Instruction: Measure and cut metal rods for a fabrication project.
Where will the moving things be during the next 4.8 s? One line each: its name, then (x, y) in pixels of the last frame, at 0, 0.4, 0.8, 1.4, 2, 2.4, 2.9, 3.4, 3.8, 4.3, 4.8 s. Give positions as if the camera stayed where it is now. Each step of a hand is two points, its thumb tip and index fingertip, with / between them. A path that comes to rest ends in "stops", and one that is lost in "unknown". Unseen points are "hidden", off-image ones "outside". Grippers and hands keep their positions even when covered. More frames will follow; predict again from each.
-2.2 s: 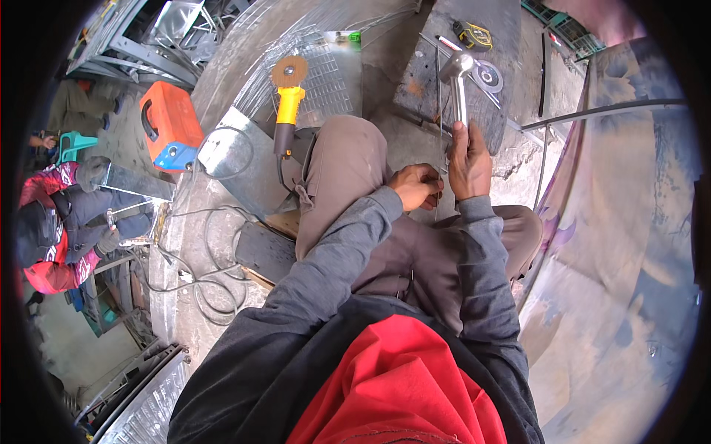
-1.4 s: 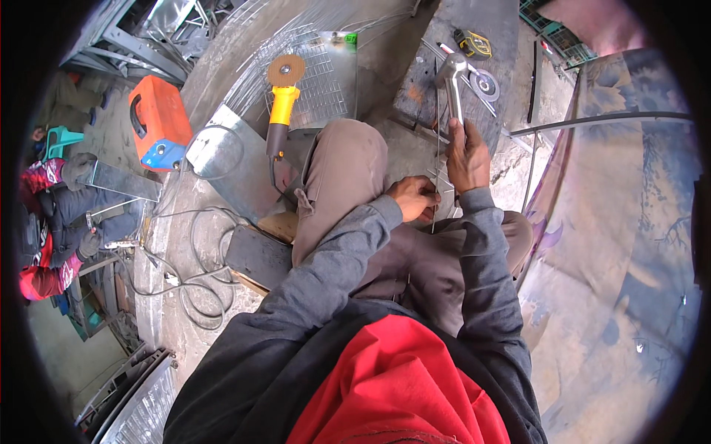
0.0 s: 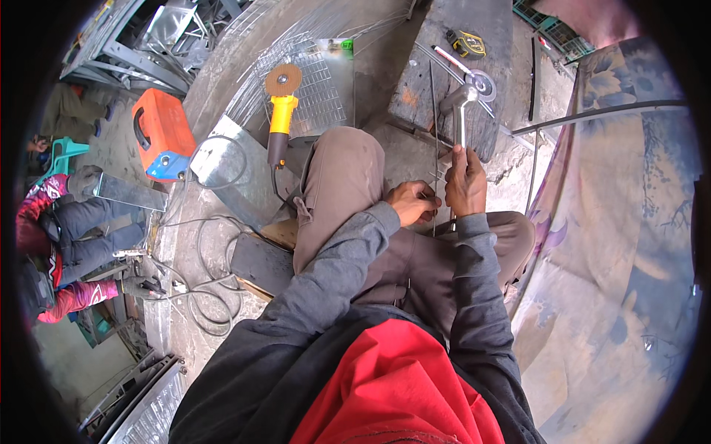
steel hammer: (460, 122) (457, 93) (449, 85) (456, 117) (454, 111) (453, 109) (449, 90) (450, 92) (471, 138) stops
thin metal rod: (435, 144) (437, 144) (436, 149) (436, 147) (436, 146) (435, 148) (436, 148) (433, 148) (460, 140) (488, 92) (489, 88)
left hand: (438, 203)/(432, 203) (440, 204)/(435, 206) (440, 204)/(434, 206) (440, 204)/(434, 206) (444, 204)/(436, 206) (443, 203)/(435, 207) (442, 204)/(436, 208) (441, 206)/(433, 208) (467, 175)/(462, 179) (485, 80)/(492, 89) (482, 70)/(486, 77)
right hand: (459, 149)/(452, 160) (456, 120)/(455, 130) (451, 107)/(449, 121) (456, 144)/(456, 154) (460, 136)/(460, 143) (453, 135)/(454, 144) (448, 108)/(451, 119) (453, 115)/(452, 126) (469, 165)/(467, 163) (463, 164)/(460, 159) (462, 164)/(459, 159)

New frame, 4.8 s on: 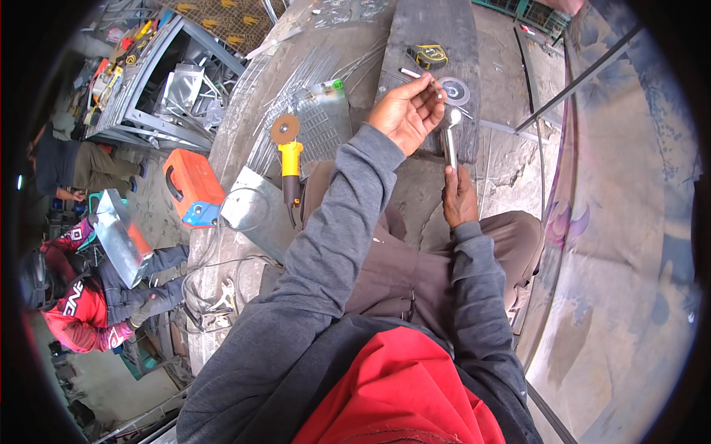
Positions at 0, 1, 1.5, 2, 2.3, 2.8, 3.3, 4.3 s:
steel hammer: (451, 144) (452, 144) (451, 144) (452, 145) (452, 144) (425, 86) (419, 74) (418, 89)
thin metal rod: (437, 89) (401, 117) (408, 154) (412, 144) (413, 133) (415, 137) stops
left hand: (423, 75)/(431, 80) (420, 164)/(416, 163) (421, 202)/(417, 201) (423, 189)/(420, 189) (423, 176)/(418, 175) (424, 189)/(419, 187) (429, 190)/(425, 189) (429, 192)/(424, 191)
right hand: (450, 170)/(450, 167) (451, 168)/(449, 172) (452, 168)/(447, 173) (452, 169)/(448, 173) (452, 169)/(448, 174) (430, 109)/(438, 126) (418, 95)/(429, 105) (416, 112)/(432, 125)

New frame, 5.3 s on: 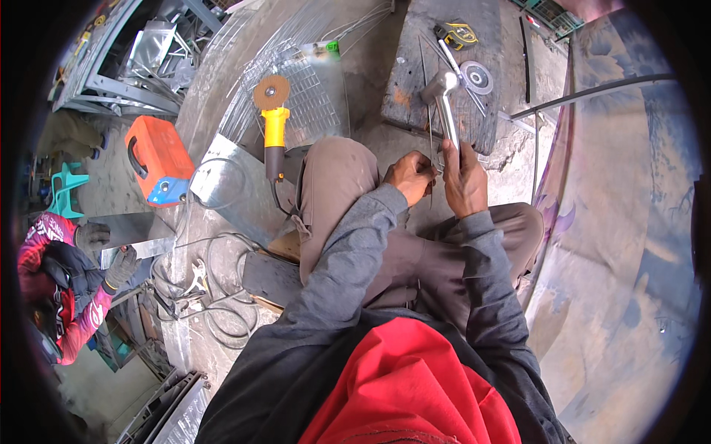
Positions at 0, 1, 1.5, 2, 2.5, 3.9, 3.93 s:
steel hammer: (447, 114) (463, 134) (463, 135) (463, 134) (460, 125) (444, 82) (444, 84)
thin metal rod: (429, 117) (448, 76) (460, 62) (425, 109) (420, 99) (425, 98) (428, 98)
left hand: (434, 172)/(430, 170) (439, 65)/(448, 71) (453, 58)/(460, 68) (428, 147)/(424, 151) (426, 141)/(421, 146) (431, 147)/(426, 151) (432, 147)/(427, 151)
right hand: (448, 144)/(451, 155) (462, 162)/(457, 174) (462, 162)/(455, 172) (462, 162)/(456, 174) (459, 155)/(458, 169) (440, 106)/(446, 120) (440, 108)/(446, 122)

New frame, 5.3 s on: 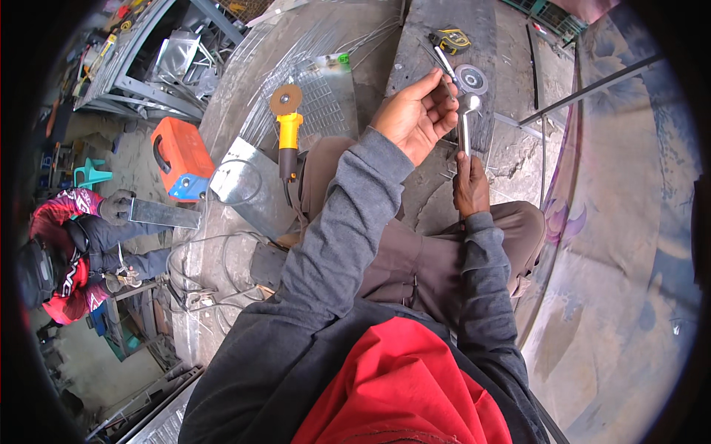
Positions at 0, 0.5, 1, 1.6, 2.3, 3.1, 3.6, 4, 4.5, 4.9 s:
thin metal rod: (441, 73) (443, 71) (439, 70) (436, 136) (433, 140) (382, 6) (417, 0) (419, 37) (429, 137) (434, 128)
left hand: (434, 72)/(447, 83) (435, 68)/(452, 79) (430, 72)/(450, 81) (438, 148)/(443, 152) (438, 143)/(431, 145) (407, 29)/(391, 18) (426, 10)/(416, 7) (420, 92)/(411, 90) (432, 156)/(435, 166) (425, 129)/(431, 140)

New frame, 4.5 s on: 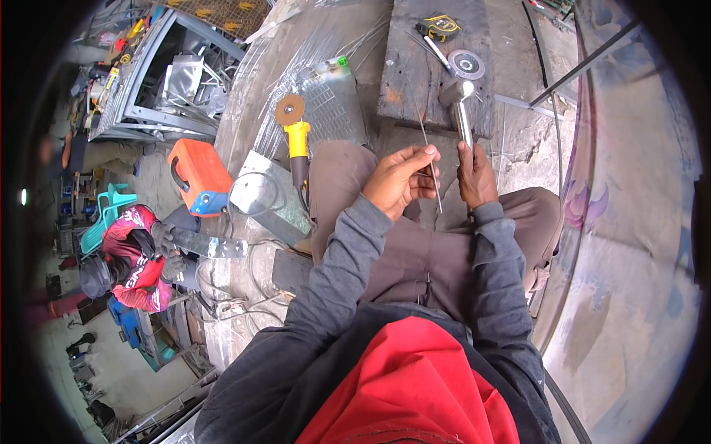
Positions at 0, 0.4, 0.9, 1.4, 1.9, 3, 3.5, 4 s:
steel hammer: (463, 119) (464, 119) (464, 119) (464, 119) (464, 120) (436, 72) (466, 110) (464, 114)
thin metal rod: (424, 131) (425, 121) (429, 120) (421, 129) (423, 133) (433, 131) (432, 135) (413, 98)
left hand: (430, 150)/(435, 159) (416, 123)/(424, 134) (426, 126)/(431, 138) (423, 142)/(428, 150) (437, 170)/(434, 177) (447, 177)/(441, 181) (442, 167)/(441, 176) (404, 80)/(416, 89)
right hand: (462, 147)/(464, 152) (462, 147)/(465, 155) (463, 146)/(465, 158) (463, 146)/(464, 157) (463, 146)/(464, 156) (439, 91)/(451, 104) (466, 137)/(470, 149) (464, 142)/(469, 146)

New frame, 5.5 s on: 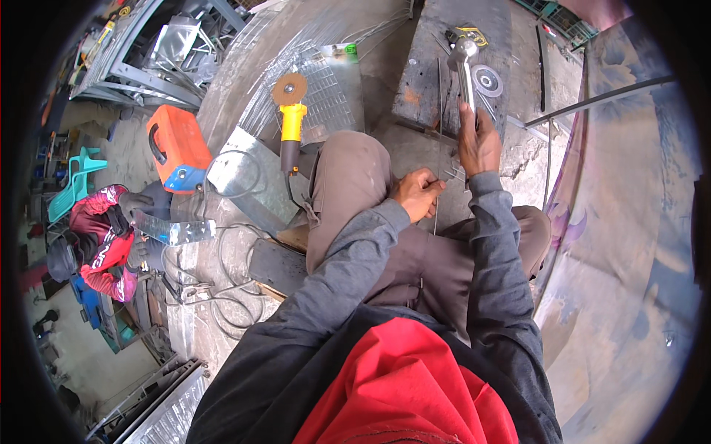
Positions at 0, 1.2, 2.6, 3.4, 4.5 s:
steel hammer: (467, 81) (477, 138) (479, 136) (476, 137) (474, 138)
thin metal rod: (439, 139) (479, 113) (491, 123) (476, 147) (436, 115)
left hand: (445, 185)/(438, 191) (470, 97)/(475, 102) (481, 121)/(493, 120) (471, 157)/(478, 151) (437, 165)/(435, 155)
right hand: (465, 108)/(467, 125) (473, 162)/(465, 172) stops

